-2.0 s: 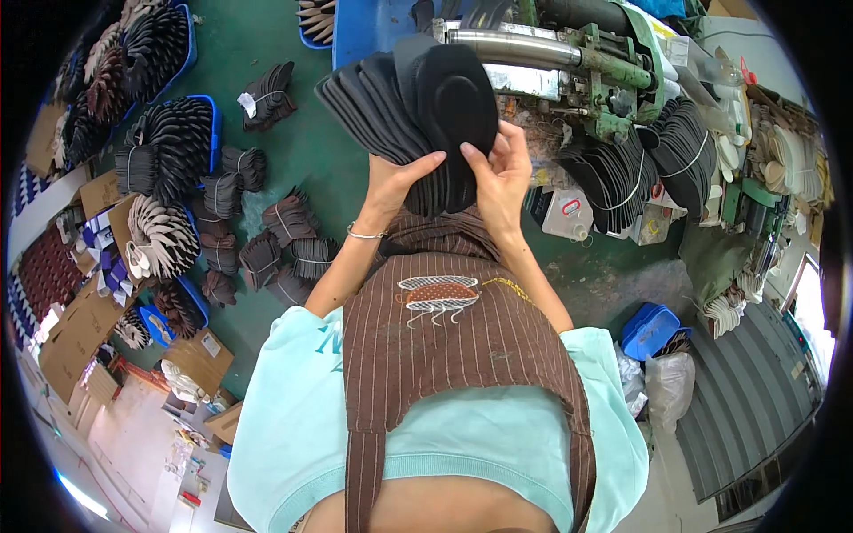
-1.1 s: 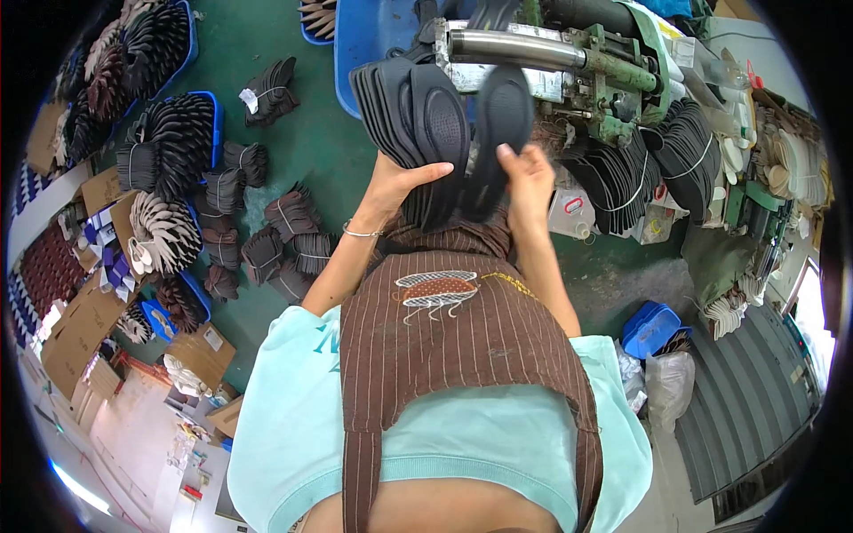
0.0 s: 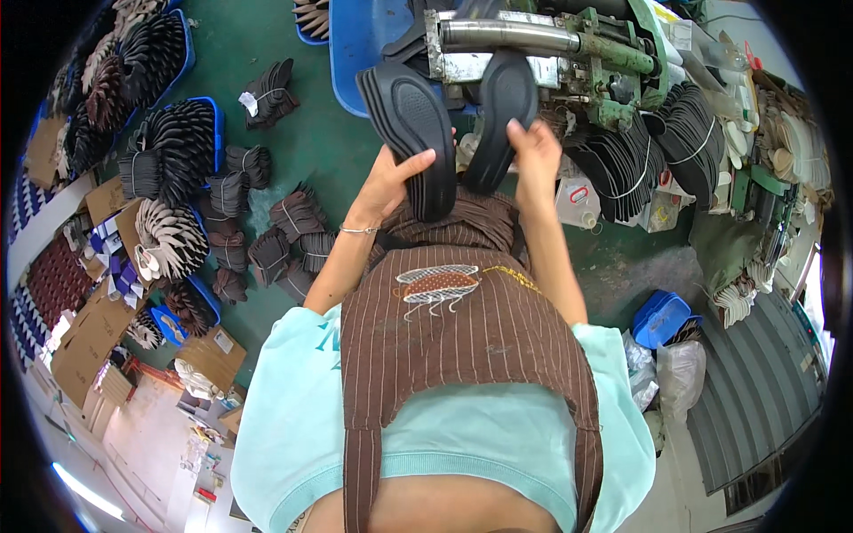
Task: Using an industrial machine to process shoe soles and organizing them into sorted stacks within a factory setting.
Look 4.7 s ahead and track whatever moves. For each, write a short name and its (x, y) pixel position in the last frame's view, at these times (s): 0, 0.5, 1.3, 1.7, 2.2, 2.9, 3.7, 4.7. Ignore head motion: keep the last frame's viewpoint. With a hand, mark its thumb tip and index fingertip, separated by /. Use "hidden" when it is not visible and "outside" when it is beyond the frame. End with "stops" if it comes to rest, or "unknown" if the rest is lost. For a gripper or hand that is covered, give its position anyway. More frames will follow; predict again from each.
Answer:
stack of black insoles: (411, 133) (417, 136) (417, 126) (418, 149) (513, 135) (521, 137) stops
string-tied bundle of black insoles: (618, 173) (618, 173) (618, 173) (618, 173) (618, 173) (646, 181) (615, 149) (616, 160)
stack of black insoles: hidden hidden hidden hidden hidden hidden (713, 164) (494, 141)
black insole: (501, 120) (496, 61) hidden hidden hidden hidden hidden hidden
left hand: (433, 156)/(431, 129) (431, 151)/(435, 133) (415, 130)/(430, 126) (416, 126)/(426, 133) (511, 139)/(511, 138) (636, 190)/(615, 145) (623, 167)/(610, 147) (500, 180)/(429, 105)
right hand: (499, 123)/(505, 133) (475, 124)/(476, 127) (452, 137)/(457, 138) (484, 144)/(490, 134) (592, 186)/(638, 148) (656, 203)/(664, 168) (693, 166)/(746, 190) (519, 179)/(525, 144)

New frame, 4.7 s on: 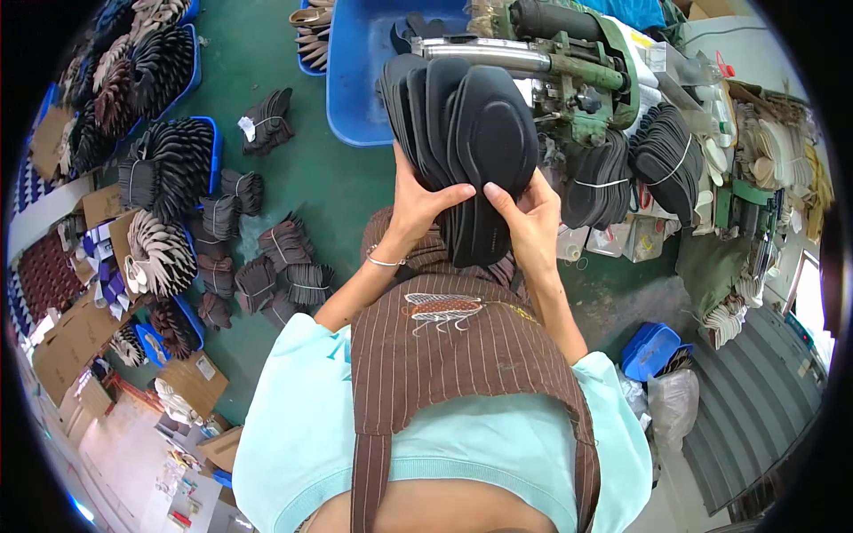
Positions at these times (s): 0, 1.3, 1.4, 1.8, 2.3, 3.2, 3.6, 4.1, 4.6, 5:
stack of black insoles: (467, 153) (364, 142) (375, 137) (391, 130) (346, 134) (382, 124) (378, 137) (395, 143) (390, 138) (401, 148)
black insole: hidden (483, 136) (472, 98) hidden hidden hidden hidden hidden hidden hidden
black insole: hidden hidden hidden hidden hidden hidden (488, 109) (462, 61) hidden hidden
left hand: (473, 189)/(409, 123) (344, 136)/(368, 123) (351, 135)/(362, 116) (382, 150)/(383, 119) (335, 127)/(380, 111) (406, 145)/(387, 114) (374, 151)/(396, 131) (403, 164)/(399, 135) (416, 161)/(420, 139) (412, 161)/(425, 153)
right hand: (489, 186)/(496, 155) (482, 132)/(479, 132) (461, 100)/(464, 102) (419, 140)/(442, 118) (495, 117)/(507, 110) (418, 148)/(427, 127) (490, 124)/(496, 120) (443, 155)/(441, 162) (503, 128)/(503, 136) (505, 116)/(509, 115)

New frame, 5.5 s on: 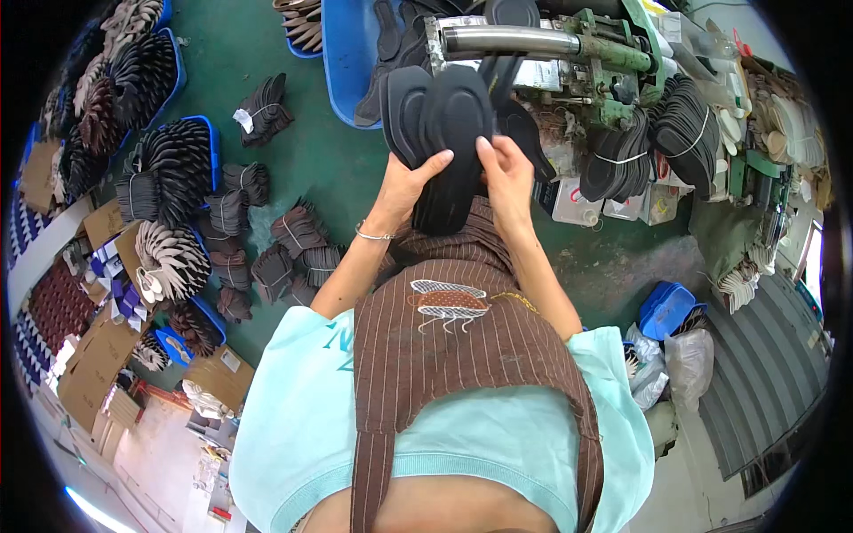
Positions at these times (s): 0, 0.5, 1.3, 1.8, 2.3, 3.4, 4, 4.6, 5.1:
string-tied bundle of black insoles: (618, 159) (618, 159) (618, 159) (618, 159) (630, 185) (624, 168) hidden hidden hidden
large string-tied bundle of black insoles: (686, 132) (686, 132) (686, 132) (686, 132) (686, 132) (687, 138) (727, 212) (674, 180) (667, 172)
left hand: (445, 148)/(442, 129) (428, 137)/(456, 131) (431, 127)/(438, 120) (467, 147)/(462, 132) (592, 132)/(565, 136) (592, 160)/(580, 121) (699, 202)/(678, 131) (661, 176)/(677, 148) (636, 164)/(636, 142)
right hand: (485, 140)/(483, 144) (555, 97)/(556, 92) (441, 141)/(440, 143) (593, 146)/(558, 135) (618, 209)/(595, 193) (679, 152)/(672, 157) (728, 237)/(727, 211) (641, 191)/(691, 157) (638, 185)/(693, 155)

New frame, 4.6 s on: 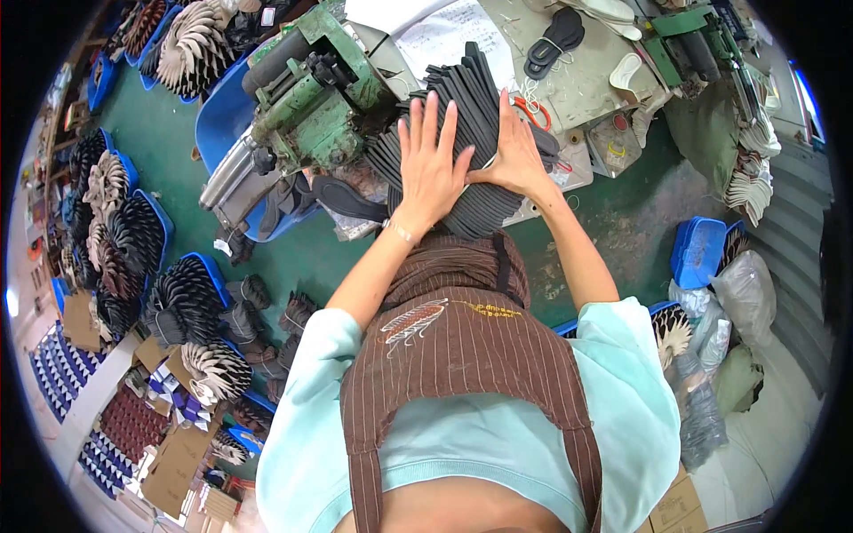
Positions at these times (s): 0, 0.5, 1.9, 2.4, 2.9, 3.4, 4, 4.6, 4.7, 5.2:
large string-tied bundle of black insoles: (464, 147) (465, 140) hidden (432, 152) stops
thick stack of black insoles: hidden hidden (394, 164) (233, 281) (236, 275) (217, 307) (234, 280) (224, 271) (223, 263) (215, 273)
left hand: (465, 149)/(449, 106) (444, 154)/(431, 131) (396, 281)/(292, 124) (257, 320)/(205, 269) (248, 294)/(203, 300) (207, 317)/(218, 298) (227, 293)/(240, 272) (223, 284)/(202, 270) (216, 287)/(197, 267) (206, 280)/(211, 263)
right hand: (468, 177)/(510, 90) (460, 174)/(509, 88) (471, 229)/(438, 124) (257, 326)/(250, 273) (269, 284)/(271, 248) (286, 209)/(287, 180) (288, 210)/(294, 190) (242, 292)/(242, 265) (248, 280)/(248, 255) (301, 244)/(301, 220)

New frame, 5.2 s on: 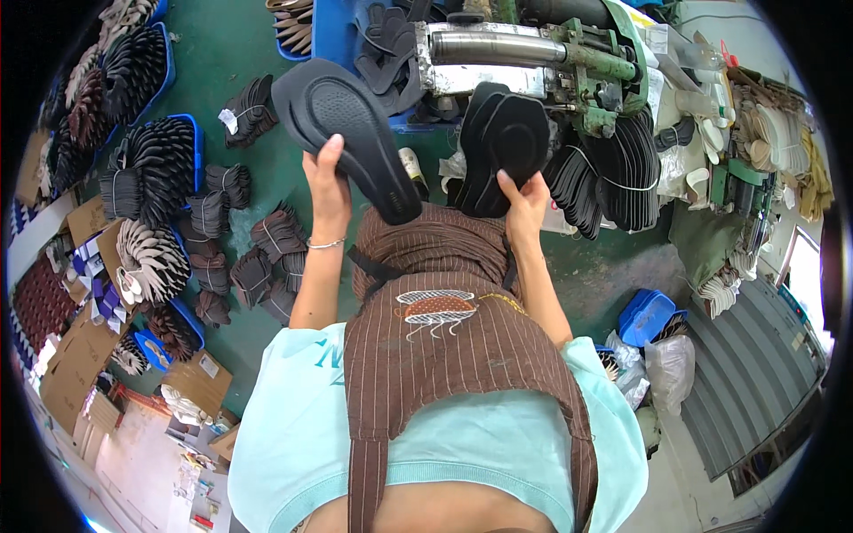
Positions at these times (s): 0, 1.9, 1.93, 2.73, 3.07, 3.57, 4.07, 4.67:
thick stack of black insoles: (344, 136) (435, 131) (438, 130) (360, 145) (365, 153) (334, 167) (310, 209) (300, 230)
small bunch of black insoles: hidden hidden hidden (537, 150) (516, 150) (505, 144) hidden hidden
left hand: (329, 137)/(334, 119) (405, 154)/(398, 123) (405, 154)/(398, 123) (353, 155)/(393, 127) (356, 165)/(391, 128) (327, 179)/(351, 139) (305, 217)/(329, 196) (295, 242)/(312, 219)
right hand: (500, 169)/(511, 147) (480, 173)/(501, 146) (483, 176)/(505, 147) (517, 166)/(534, 146) (506, 181)/(521, 160) (500, 152)/(499, 147) (432, 122)/(435, 110) (409, 82)/(416, 77)

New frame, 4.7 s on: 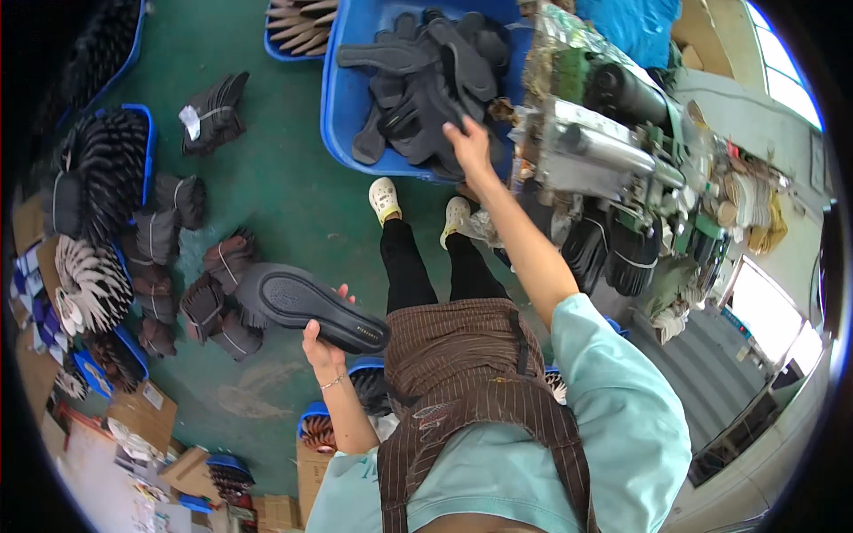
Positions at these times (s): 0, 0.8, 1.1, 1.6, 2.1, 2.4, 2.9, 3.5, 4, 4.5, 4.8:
thick stack of black insoles: (313, 306) (502, 223) (488, 252) (497, 251) (497, 243) (492, 253) (489, 239) (494, 249) (482, 236) (488, 239) (477, 237)
black insole: hidden hidden (564, 253) (568, 214) (585, 169) hidden hidden hidden hidden hidden hidden
black insole: hidden hidden hidden hidden hidden (573, 194) (578, 144) hidden hidden hidden hidden
black insole: hidden hidden hidden hidden hidden hidden hidden (585, 194) (573, 151) hidden hidden
left hand: (313, 325)/(323, 290) (527, 270)/(500, 226) (510, 287)/(512, 235) (511, 288)/(506, 237) (527, 278)/(502, 226) (511, 278)/(499, 240) (509, 274)/(500, 241) (500, 261)/(502, 240) (509, 257)/(495, 243) (468, 243)/(509, 247) (486, 240)/(494, 235)
right hand: (444, 129)/(446, 121) (533, 274)/(545, 237) (547, 279)/(576, 246) (559, 218)/(549, 209) (541, 226)/(532, 227) (559, 209)/(550, 210) (523, 248)/(525, 250) (562, 215)/(554, 219) (511, 261)/(505, 241) (543, 205)/(531, 196) (562, 221)/(563, 215)

